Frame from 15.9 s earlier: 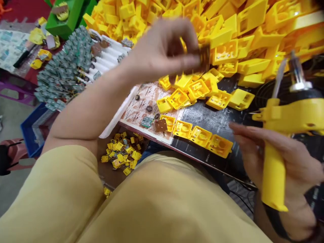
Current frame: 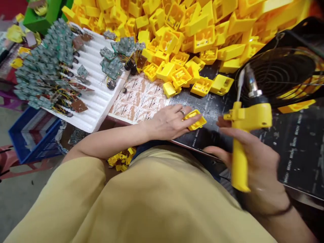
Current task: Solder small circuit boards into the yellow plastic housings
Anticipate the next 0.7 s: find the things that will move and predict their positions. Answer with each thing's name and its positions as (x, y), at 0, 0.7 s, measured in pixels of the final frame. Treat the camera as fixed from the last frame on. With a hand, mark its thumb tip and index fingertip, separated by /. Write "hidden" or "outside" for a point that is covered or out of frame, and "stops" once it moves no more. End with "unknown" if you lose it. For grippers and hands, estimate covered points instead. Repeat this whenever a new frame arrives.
yellow soldering gun: (246, 122) (228, 112)
left hand: (186, 128)/(195, 113) (166, 123)/(178, 114)
right hand: (199, 146)/(215, 125) (196, 133)/(205, 122)

